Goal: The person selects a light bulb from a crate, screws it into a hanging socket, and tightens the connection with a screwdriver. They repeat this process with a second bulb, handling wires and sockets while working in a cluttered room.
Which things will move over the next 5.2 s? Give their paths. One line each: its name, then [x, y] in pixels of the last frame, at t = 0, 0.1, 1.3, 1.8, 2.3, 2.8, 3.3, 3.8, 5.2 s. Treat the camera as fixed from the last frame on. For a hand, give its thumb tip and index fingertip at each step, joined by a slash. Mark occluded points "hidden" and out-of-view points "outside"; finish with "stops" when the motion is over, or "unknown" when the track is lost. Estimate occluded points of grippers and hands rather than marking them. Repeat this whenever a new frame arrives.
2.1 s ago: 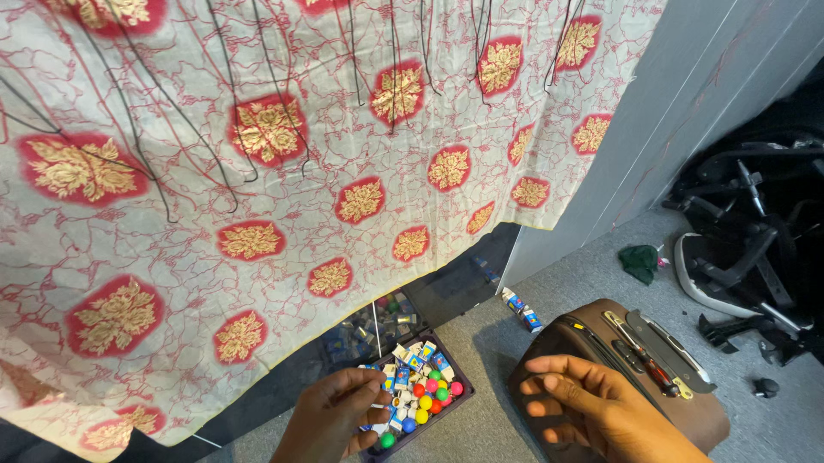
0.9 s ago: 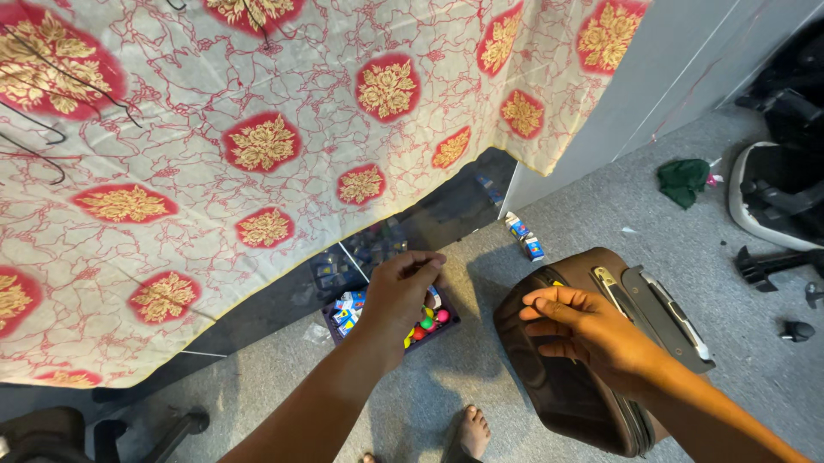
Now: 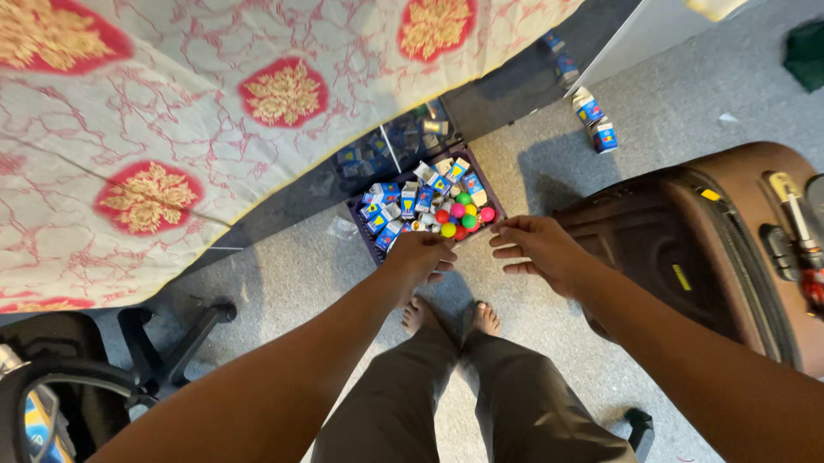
left hand: [452, 247]/[455, 248] [451, 248]/[453, 246] [428, 225]/[423, 220] [423, 213]/[405, 203] [422, 174]/[430, 179] [414, 170]/[415, 167] [422, 166]/[421, 162] [427, 168]/[426, 159] [429, 184]/[435, 186]
right hand: [503, 232]/[495, 234] [495, 227]/[489, 229] [450, 219]/[442, 212] [438, 192]/[439, 187] [430, 182]/[431, 176] [434, 182]/[432, 168] [431, 179]/[437, 169] [434, 177]/[431, 167] [437, 199]/[435, 190]

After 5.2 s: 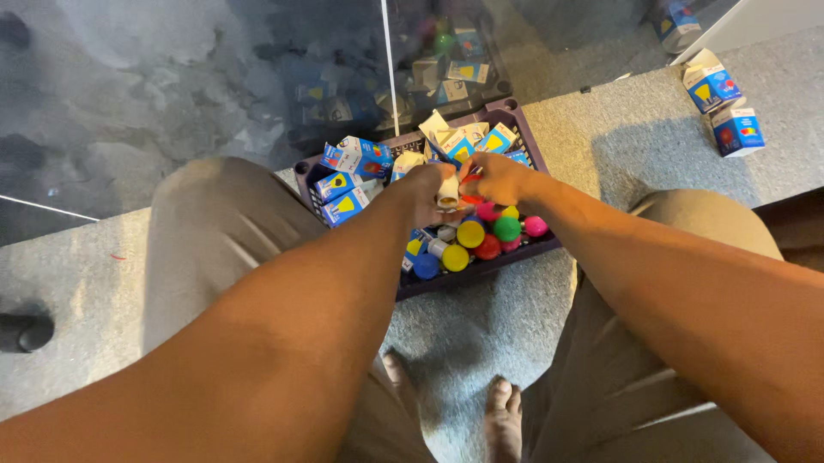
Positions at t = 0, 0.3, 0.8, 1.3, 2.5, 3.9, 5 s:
red light bulb: [471, 193] [490, 169] [636, 160] hidden outside outside outside
white bulb socket body: [448, 192] [461, 175] [553, 122] hidden outside outside hidden
left hand: [451, 168]/[459, 176] [482, 140]/[486, 147] [645, 86]/[644, 127] unknown
right hand: [461, 193]/[459, 180] [484, 169]/[487, 147] [689, 120]/[668, 107] unknown

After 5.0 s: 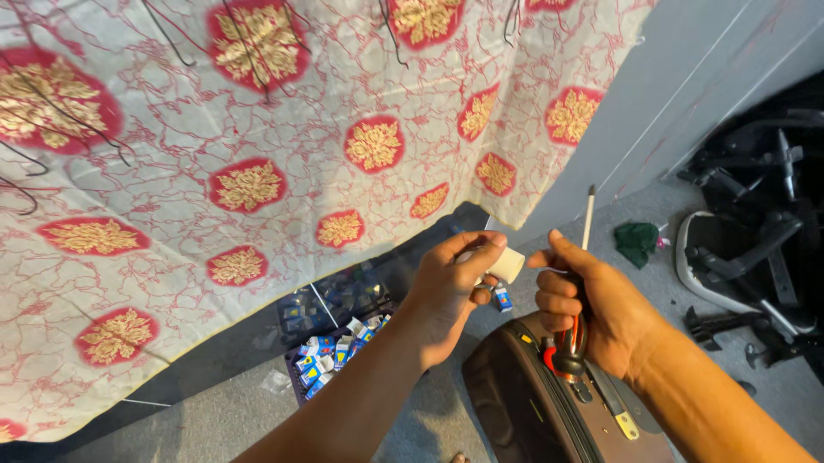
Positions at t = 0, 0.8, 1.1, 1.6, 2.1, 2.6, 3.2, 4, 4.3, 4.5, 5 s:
white bulb socket body: [507, 265] [412, 243] [406, 195] [521, 178] [586, 173] [603, 166] [632, 111] [609, 106] [610, 111] [600, 134] [585, 161]
white dome socket cap: hidden [338, 229] [349, 198] [467, 157] outside hidden hidden [569, 89] [579, 88] [595, 90] [577, 123]
red and black screwdriver: [574, 315] [397, 319] [440, 299] [563, 194] [644, 138] [679, 106] [668, 87] [636, 73] [626, 77] [635, 80] [612, 112]
red and black wire pair: [510, 19] [510, 19] [510, 19] [510, 19] [510, 19] outside outside outside outside outside outside
left hand: [498, 243]/[505, 245] [371, 233]/[403, 219] [378, 188]/[407, 187] [508, 151]/[517, 155] outside outside [595, 31]/[564, 14] [581, 27]/[590, 72] [584, 45]/[591, 76] [562, 59]/[568, 93] [541, 77]/[544, 96]
right hand: [554, 230]/[532, 264] [454, 251]/[430, 269] [481, 250]/[454, 264] [544, 176]/[525, 185] [597, 152]/[587, 144] [604, 148]/[607, 140] [653, 69]/[642, 66] [559, 90]/[590, 78] [568, 85]/[574, 95] [598, 75]/[581, 111] [592, 114]/[571, 121]

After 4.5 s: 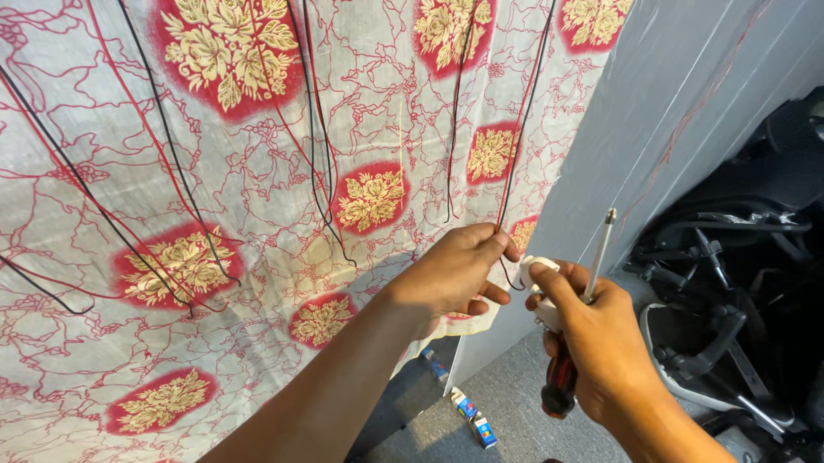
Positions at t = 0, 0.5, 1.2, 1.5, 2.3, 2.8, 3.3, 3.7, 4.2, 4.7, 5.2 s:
white bulb socket body: [550, 313] [541, 338] [535, 354] [537, 352] [545, 354] [536, 352] stops
white dome socket cap: [537, 270] [527, 298] [518, 310] [519, 307] [528, 310] [524, 308] [518, 298] [522, 295] [516, 297] stops
red and black screwdriver: [574, 332] [565, 361] [563, 374] [566, 372] [571, 377] [562, 380] [559, 372] [561, 370] [564, 366] stops
red and black wire pair: [521, 135] [494, 160] [500, 163] [491, 162] [500, 161] [509, 163] [499, 158] [503, 157] [508, 157] [500, 155] [499, 153]
left hand: [501, 238]/[513, 264] [486, 257]/[491, 268] [486, 284]/[488, 283] [485, 276]/[485, 281] [495, 283]/[494, 286] [509, 294]/[504, 295] [514, 278]/[511, 278] [511, 278]/[515, 276] [485, 256]/[496, 264] [495, 265]/[501, 273] [502, 265]/[500, 269]
right hand: [537, 263]/[528, 283] [539, 297]/[521, 290] [533, 315]/[504, 293] [530, 313]/[517, 304] [542, 310]/[526, 308] [539, 309]/[523, 311] [537, 295]/[513, 318] [537, 298]/[513, 315] [529, 299]/[509, 315] [531, 300]/[514, 319] [526, 303]/[515, 320]

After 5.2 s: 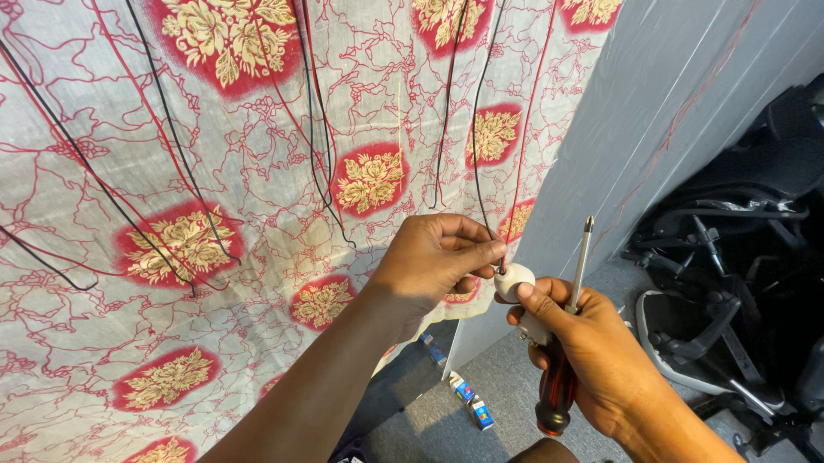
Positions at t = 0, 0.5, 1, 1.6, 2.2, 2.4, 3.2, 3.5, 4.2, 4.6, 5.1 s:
white bulb socket body: [534, 329] [542, 315] [540, 307] [540, 300] [533, 295] [533, 297] [537, 303] [541, 306] [536, 271] [530, 260] [526, 259]
white dome socket cap: [514, 282] [522, 267] [521, 260] [518, 258] [505, 252] [509, 255] [502, 232] [503, 222] [485, 202] [487, 198] [484, 214]
red and black screwdriver: [565, 345] [573, 329] [569, 324] [568, 318] [561, 312] [565, 305] [569, 312] [573, 317] [574, 331] stops
red and black wire pair: [498, 135] [503, 130] [498, 129] [507, 130] [501, 128] [505, 126] [509, 126] [513, 124] [497, 127] stops
left hand: [501, 247]/[499, 252] [510, 250]/[506, 255] [502, 246]/[505, 249] [501, 249]/[502, 237] [496, 238]/[514, 235] [501, 239]/[520, 239] [516, 246]/[518, 254] [518, 260]/[517, 236] [501, 236]/[504, 236] [504, 239]/[502, 234] [508, 260]/[499, 251]
right hand: [525, 285]/[514, 303] [530, 273]/[522, 289] [521, 273]/[514, 280] [515, 275]/[514, 284] [511, 269]/[500, 274] [505, 260]/[507, 277] [517, 263]/[515, 295] [517, 267]/[518, 298] [558, 238]/[512, 251] [544, 246]/[516, 242] [533, 257]/[515, 239]

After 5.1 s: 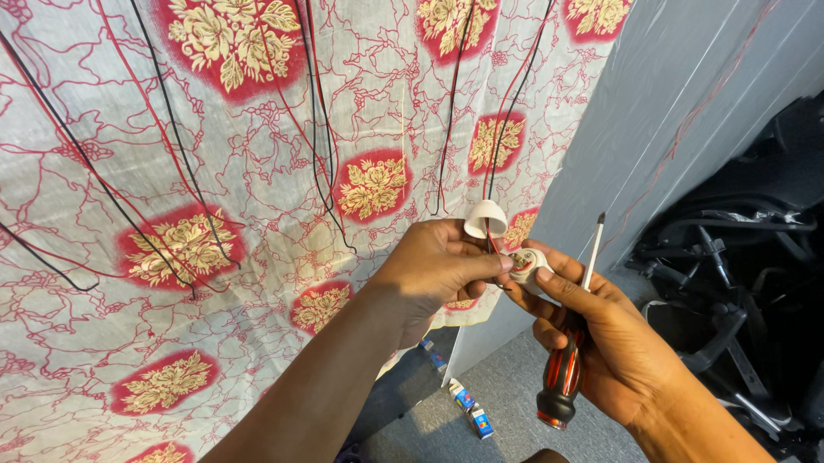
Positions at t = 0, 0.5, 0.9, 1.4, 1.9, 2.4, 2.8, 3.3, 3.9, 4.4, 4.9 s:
white bulb socket body: [527, 265] [527, 268] [529, 268] [529, 270] [521, 272] [525, 277] [522, 276] [522, 279] [524, 286] [521, 281] [519, 271]
white dome socket cap: [485, 219] [474, 212] [479, 210] [480, 214] [480, 213] [477, 218] [474, 235] [480, 234] [502, 247] [486, 242] [481, 235]
red and black wire pair: [496, 135] [483, 137] [487, 138] [489, 140] [486, 138] [480, 136] [471, 137] [477, 139] [507, 138] [490, 137] [495, 136]
left hand: [508, 265]/[500, 256] [495, 263]/[491, 242] [495, 260]/[494, 240] [497, 263]/[493, 245] [502, 256]/[498, 244] [507, 259]/[494, 248] [506, 260]/[499, 257] [512, 262]/[501, 258] [515, 278]/[514, 270] [505, 263]/[501, 270] [502, 252]/[502, 275]
right hand: [533, 263]/[516, 244] [539, 280]/[521, 252] [541, 275]/[521, 251] [544, 278]/[521, 256] [541, 279]/[517, 263] [545, 268]/[518, 261] [540, 264]/[510, 255] [538, 270]/[514, 256] [540, 264]/[512, 260] [540, 269]/[518, 268] [529, 285]/[526, 270]

